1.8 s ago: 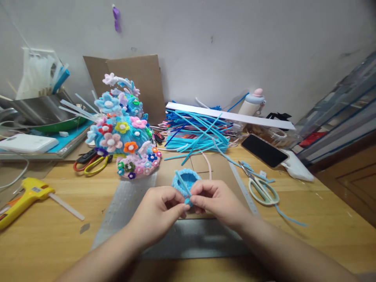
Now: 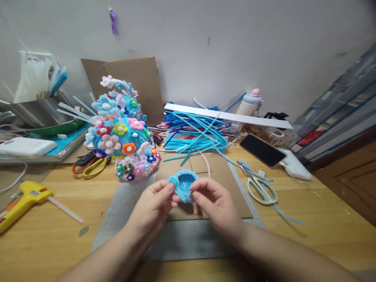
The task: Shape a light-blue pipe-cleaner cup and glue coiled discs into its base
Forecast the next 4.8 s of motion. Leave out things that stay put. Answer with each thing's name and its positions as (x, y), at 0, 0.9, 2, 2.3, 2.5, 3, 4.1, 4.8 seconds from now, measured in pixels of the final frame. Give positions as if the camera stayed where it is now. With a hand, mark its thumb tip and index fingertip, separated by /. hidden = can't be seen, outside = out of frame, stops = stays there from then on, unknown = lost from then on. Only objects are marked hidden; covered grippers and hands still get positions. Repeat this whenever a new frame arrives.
light-blue coiled pipe cleaner: (174, 183) (187, 194) (183, 194) (186, 195) (187, 196) (188, 196) (184, 201) (186, 202)
left hand: (179, 186)/(178, 189) (190, 199)/(189, 203) (185, 196)/(184, 201) (189, 198)/(189, 206) (189, 201)/(188, 208) (194, 202)/(189, 208) (190, 203)/(186, 202) (185, 196)/(184, 198)
right hand: (194, 193)/(191, 191) (192, 196)/(195, 199) (186, 206)/(188, 201) (188, 203)/(191, 200) (188, 205)/(191, 204) (190, 199)/(193, 202) (184, 204)/(187, 210) (187, 202)/(189, 204)

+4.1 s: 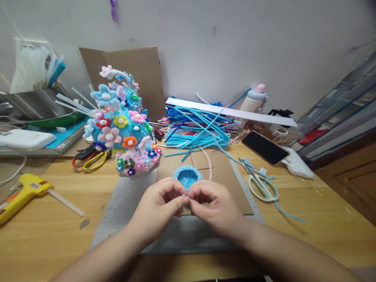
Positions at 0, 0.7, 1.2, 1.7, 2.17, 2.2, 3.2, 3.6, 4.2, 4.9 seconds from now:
light-blue coiled pipe cleaner: (185, 197) (188, 198) (188, 197) (191, 194) (194, 200) (195, 201) (201, 234) (198, 226) (186, 215) (194, 217)
left hand: (192, 198)/(188, 198) (186, 192)/(185, 194) (177, 195)/(187, 190) (182, 197)/(189, 188) (189, 199)/(191, 200) (189, 200)/(191, 200) (200, 234)/(201, 229) (197, 238)/(200, 243) (188, 205)/(186, 210) (191, 210)/(189, 217)
right hand: (185, 200)/(188, 206) (188, 198)/(190, 200) (186, 201)/(190, 202) (190, 200)/(189, 205) (198, 206)/(191, 203) (198, 206)/(191, 204) (210, 245)/(198, 245) (211, 241)/(194, 232) (188, 222)/(190, 227) (196, 223)/(193, 216)

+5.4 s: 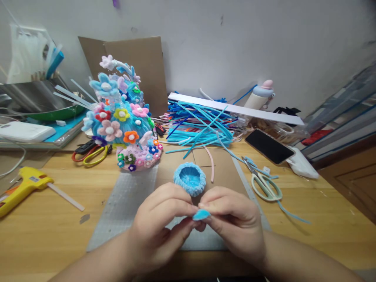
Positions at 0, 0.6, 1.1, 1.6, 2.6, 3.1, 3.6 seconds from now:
light-blue coiled pipe cleaner: (201, 215) (201, 230) (202, 227) (206, 235) (202, 225) (205, 232) (199, 237)
left hand: (193, 222)/(205, 217) (191, 231)/(200, 229) (194, 229)/(201, 227) (203, 241)/(208, 239) (192, 220)/(203, 220) (198, 241)/(200, 237) (190, 229)/(203, 234)
right hand: (202, 221)/(201, 217) (212, 234)/(203, 234) (214, 228)/(206, 230) (217, 234)/(213, 233) (209, 224)/(205, 223) (215, 229)/(207, 232) (202, 235)/(198, 235)

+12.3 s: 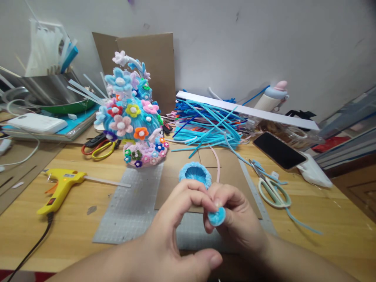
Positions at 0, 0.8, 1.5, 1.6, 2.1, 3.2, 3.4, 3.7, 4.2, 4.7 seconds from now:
light-blue coiled pipe cleaner: (217, 216) (210, 223) (207, 219) (206, 221) (210, 225) (209, 233) (210, 234) (210, 238) (209, 240) (205, 242)
left hand: (215, 256)/(219, 213) (193, 238)/(204, 215) (192, 239)/(203, 214) (193, 238)/(200, 211) (202, 225)/(208, 218) (199, 232)/(204, 230) (197, 231)/(204, 234) (197, 232)/(204, 236) (196, 234)/(205, 238) (194, 239)/(202, 240)
right hand: (217, 214)/(221, 210) (213, 222)/(213, 219) (211, 219)/(211, 218) (212, 220)/(210, 220) (213, 223)/(213, 222) (214, 231)/(209, 230) (217, 233)/(210, 233) (218, 235)/(210, 236) (219, 237)/(210, 240) (215, 240)/(207, 243)

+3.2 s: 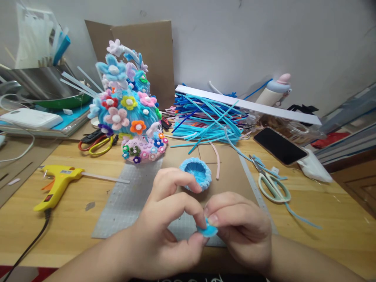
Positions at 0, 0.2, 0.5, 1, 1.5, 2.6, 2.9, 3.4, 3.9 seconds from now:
light-blue coiled pipe cleaner: (208, 230) (209, 230) (208, 235) (207, 237) (204, 239) (204, 223) (212, 226) (241, 169) (231, 200)
left hand: (197, 228)/(202, 226) (196, 227)/(202, 231) (195, 228)/(203, 233) (195, 230)/(203, 234) (192, 235)/(200, 236) (197, 200)/(182, 201) (194, 192)/(183, 193) (167, 165)/(166, 194) (195, 187)/(190, 215)
right hand: (213, 227)/(208, 227) (216, 229)/(209, 229) (217, 231)/(208, 233) (218, 234)/(209, 237) (214, 236)/(205, 240) (211, 220)/(206, 224) (226, 230)/(218, 227) (239, 179)/(240, 178) (230, 202)/(233, 200)

